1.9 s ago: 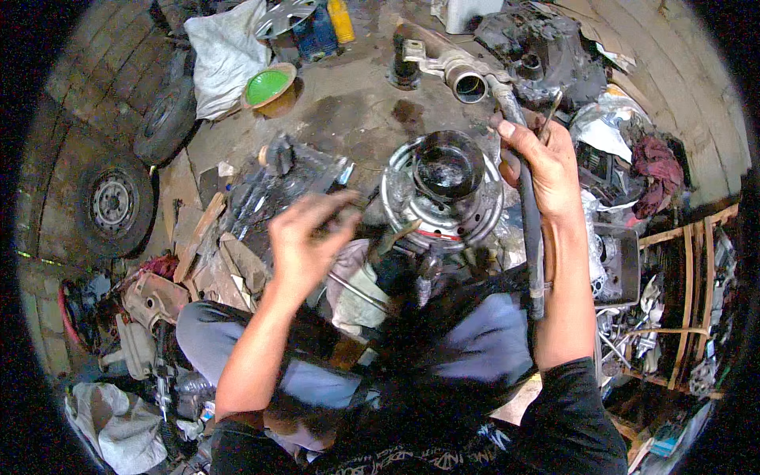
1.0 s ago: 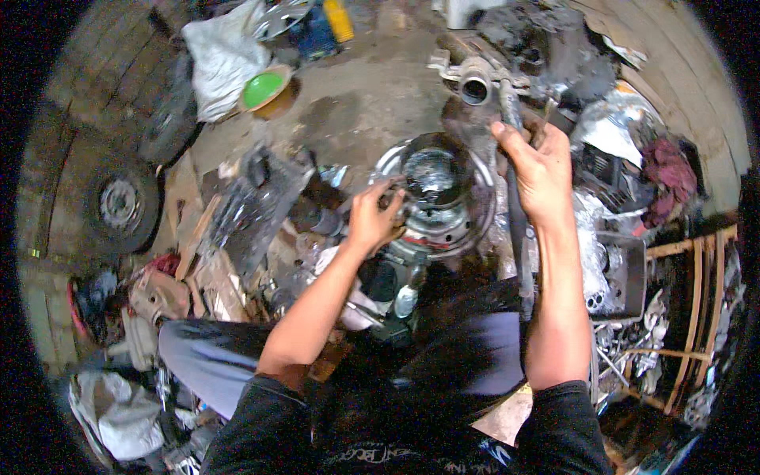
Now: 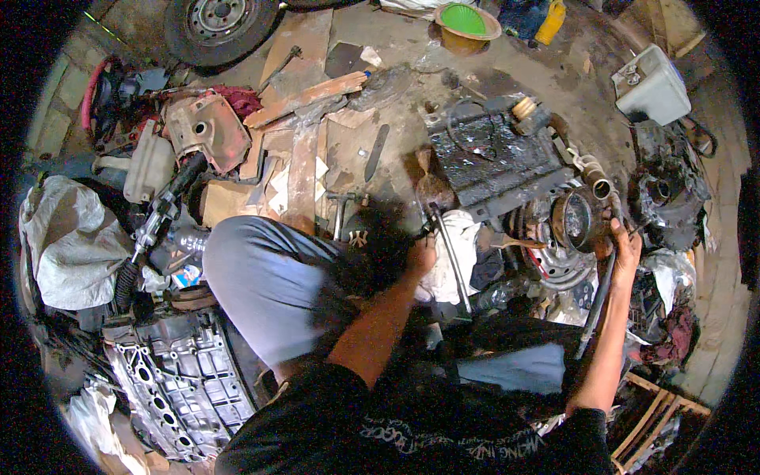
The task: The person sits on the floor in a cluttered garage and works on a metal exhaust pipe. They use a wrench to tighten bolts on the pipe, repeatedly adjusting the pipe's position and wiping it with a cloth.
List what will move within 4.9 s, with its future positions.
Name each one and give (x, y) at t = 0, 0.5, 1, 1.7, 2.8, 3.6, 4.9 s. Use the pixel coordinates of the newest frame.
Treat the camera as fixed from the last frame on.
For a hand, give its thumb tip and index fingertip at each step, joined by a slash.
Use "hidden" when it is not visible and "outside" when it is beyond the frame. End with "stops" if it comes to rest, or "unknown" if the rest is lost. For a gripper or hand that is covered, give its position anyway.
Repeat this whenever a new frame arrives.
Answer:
curved metal exhaust pipe with bracket and hose: (584, 164) (575, 154) (572, 151) (633, 212) (672, 216) (575, 111) (456, 55)
small silver combination wrench: (636, 232) (630, 214) (643, 243) (657, 283) (670, 302) (619, 231) (541, 190)
left hand: (434, 236)/(432, 243) (425, 224)/(417, 220) (414, 226)/(408, 221) (491, 257)/(489, 248) (620, 170)/(616, 198) (580, 143)/(569, 92) (441, 63)/(455, 36)
right hand: (616, 218)/(610, 213) (609, 204)/(606, 209) (599, 209)/(596, 208) (642, 275)/(633, 268) (653, 290)/(652, 276) (618, 220)/(605, 206) (513, 221)/(506, 200)

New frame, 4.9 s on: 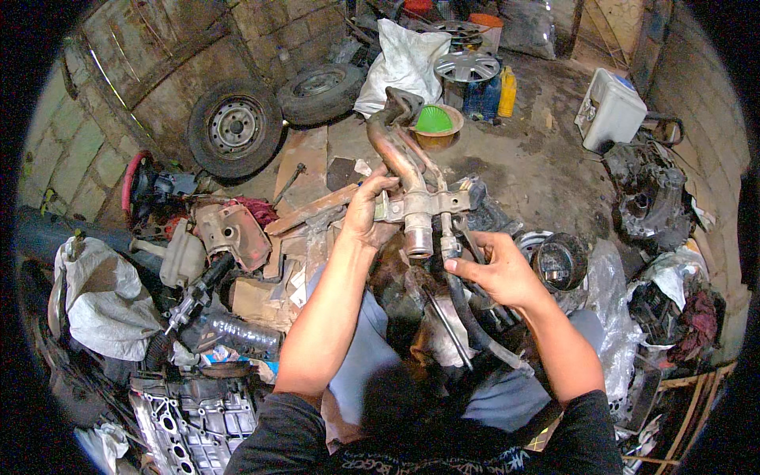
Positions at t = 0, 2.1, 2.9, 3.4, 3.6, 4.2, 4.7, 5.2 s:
curved metal exhaust pipe with bracket and hose: (404, 169) (357, 186) (282, 236) (269, 246) (268, 250) (255, 241) (284, 219) (271, 232)
L-shaped socket wrench: (446, 327) (446, 327) (446, 327) (439, 310) (418, 301) (374, 291) (377, 293) (381, 295)
small silver combination wrench: (473, 243) (456, 234) (476, 235) stops
left hand: (392, 178)/(404, 154) (331, 178)/(351, 163) (242, 232)/(259, 217) (237, 245)/(256, 223) (235, 248)/(256, 220) (230, 241)/(246, 213) (260, 223)/(264, 197) (258, 243)/(257, 214)
right hand: (447, 265)/(450, 256) (477, 235)/(479, 219) (459, 281)/(462, 276) (434, 309)/(439, 303) (416, 305)/(419, 299) (368, 297)/(380, 284) (384, 297)/(388, 290) (378, 300)/(385, 287)

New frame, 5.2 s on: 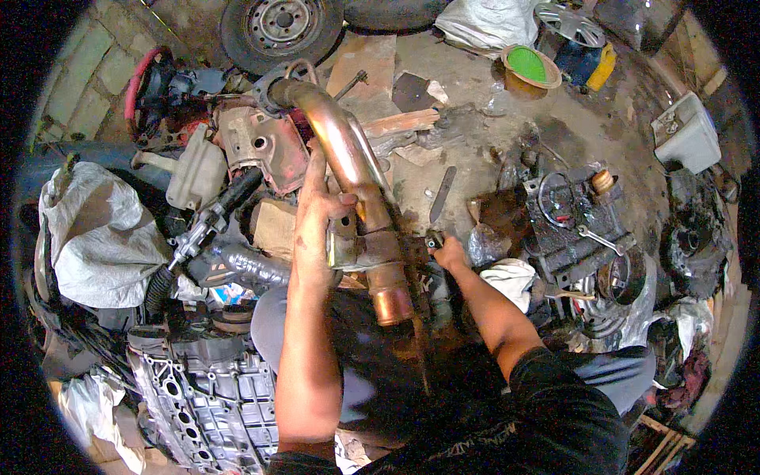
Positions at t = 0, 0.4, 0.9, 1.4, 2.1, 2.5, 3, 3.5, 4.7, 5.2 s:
curved metal exhaust pipe with bracket and hose: (353, 169) (366, 149) (420, 143) (559, 203) (582, 226) (562, 222) (603, 250) stops
L-shaped socket wrench: (433, 245) (448, 256) (475, 277) (639, 317) (666, 318) (659, 323) (648, 322) (624, 348) (626, 346) (619, 341)
left hand: (342, 193)/(330, 134) (353, 173)/(340, 123) (414, 185)/(394, 116) (547, 234)/(540, 150) (573, 238)/(565, 208) (546, 231)/(533, 211) (598, 243)/(594, 219) (613, 309)/(617, 285) (592, 268)/(593, 256) (603, 277)/(592, 278)
right hand: (431, 251)/(441, 236) (431, 247)/(442, 233) (460, 275)/(470, 260) (620, 303)/(627, 292) (658, 288)/(660, 280) (649, 287)/(648, 283) (640, 288)/(638, 279) (643, 305)/(623, 305) (639, 323)/(609, 303) (627, 319)/(603, 299)

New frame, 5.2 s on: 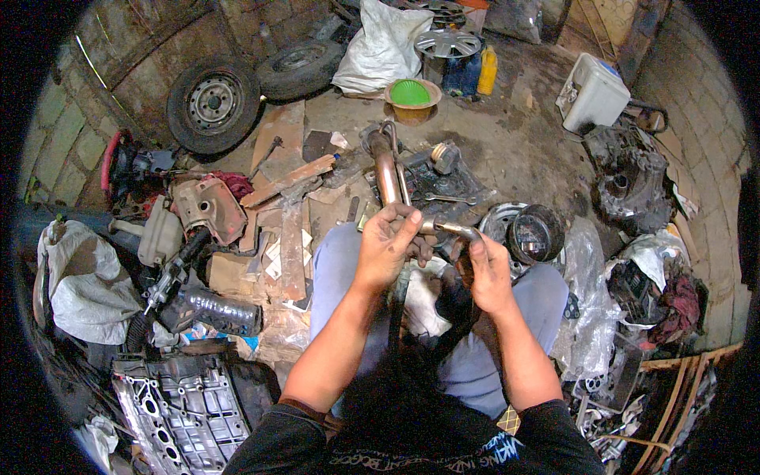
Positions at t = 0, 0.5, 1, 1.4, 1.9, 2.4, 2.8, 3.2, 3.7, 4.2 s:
curved metal exhaust pipe with bracket and hose: (388, 182) (388, 182) (388, 182) (388, 182) (395, 184) (392, 183) (370, 178) (352, 162) (355, 173) (361, 176)
L-shaped socket wrench: (475, 264) (467, 274) (470, 287) (475, 298) (480, 294) (483, 299) (467, 304) (446, 310) (427, 314) (433, 316)
left hand: (417, 211)/(418, 219) (419, 213)/(421, 226) (445, 233)/(441, 219) (360, 201)/(376, 183) (379, 147)/(389, 167) (384, 131)/(405, 154) (357, 129)/(380, 145) (369, 151)/(352, 136) (366, 154)/(355, 143) (371, 156)/(363, 148)
right hand: (470, 240)/(453, 239) (468, 240)/(443, 249) (484, 226)/(451, 243) (494, 230)/(466, 216) (495, 223)/(470, 215) (497, 226)/(471, 216) (476, 241)/(444, 236) (452, 239)/(425, 234) (427, 243)/(407, 242) (420, 257)/(406, 243)

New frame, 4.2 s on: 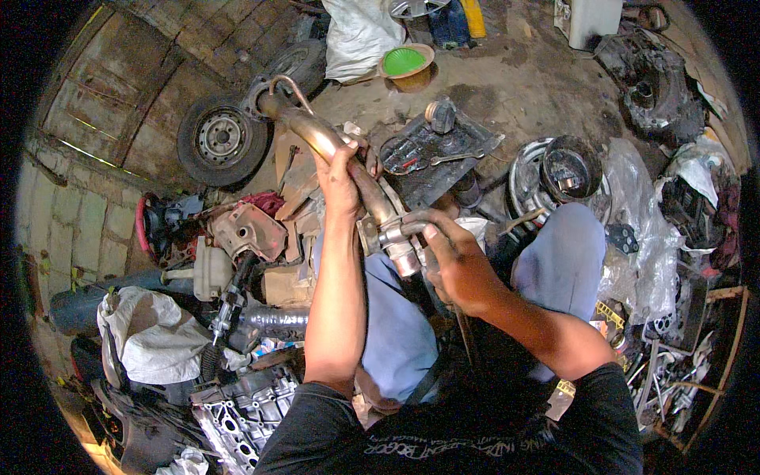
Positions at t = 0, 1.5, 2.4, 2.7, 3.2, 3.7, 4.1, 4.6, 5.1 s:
curved metal exhaust pipe with bracket and hose: (349, 166) (337, 186) (350, 185) (350, 186) (329, 200) (348, 176) (350, 161) (348, 162) (322, 198)
L-shaped socket wrench: (456, 291) (432, 284) (464, 291) (465, 285) (438, 292) (465, 252) (472, 246) (470, 249) (449, 256)
left hand: (352, 143)/(344, 138) (340, 168)/(334, 163) (358, 176)/(341, 161) (356, 179)/(343, 167) (326, 185)/(328, 181) (350, 171)/(341, 159) (357, 168)/(338, 152) (353, 171)/(336, 157) (319, 187)/(325, 187)
right hand: (427, 231)/(412, 220) (409, 259)/(419, 233) (455, 312)/(450, 296) (453, 296)/(455, 288) (428, 302)/(434, 294) (455, 266)/(454, 263) (458, 261)/(457, 258) (455, 262)/(455, 260) (440, 273)/(439, 262)

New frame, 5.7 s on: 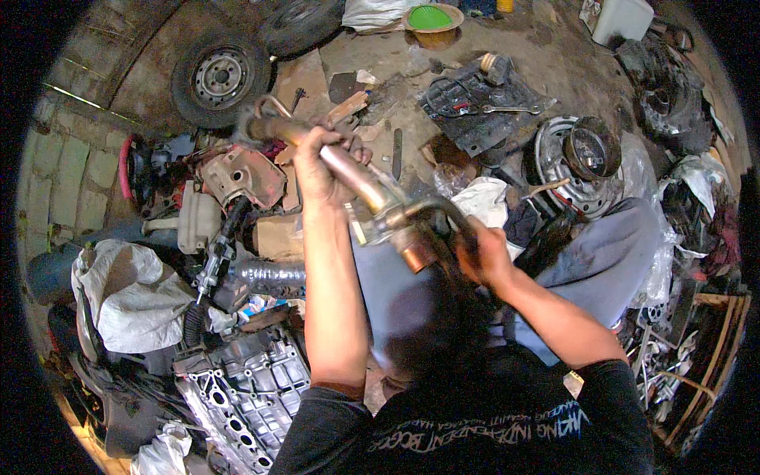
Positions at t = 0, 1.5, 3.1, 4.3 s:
curved metal exhaust pipe with bracket and hose: (344, 169) (302, 195) (334, 138) (387, 155)
L-shaped socket wrench: (469, 241) (478, 257) (490, 241) (454, 206)
left hand: (332, 131)/(332, 130) (305, 185)/(287, 169) (369, 122)/(346, 118) (403, 144)/(399, 146)
right hand: (456, 240)/(457, 228) (483, 275)/(482, 266) (485, 256)/(493, 245) (445, 211)/(454, 209)

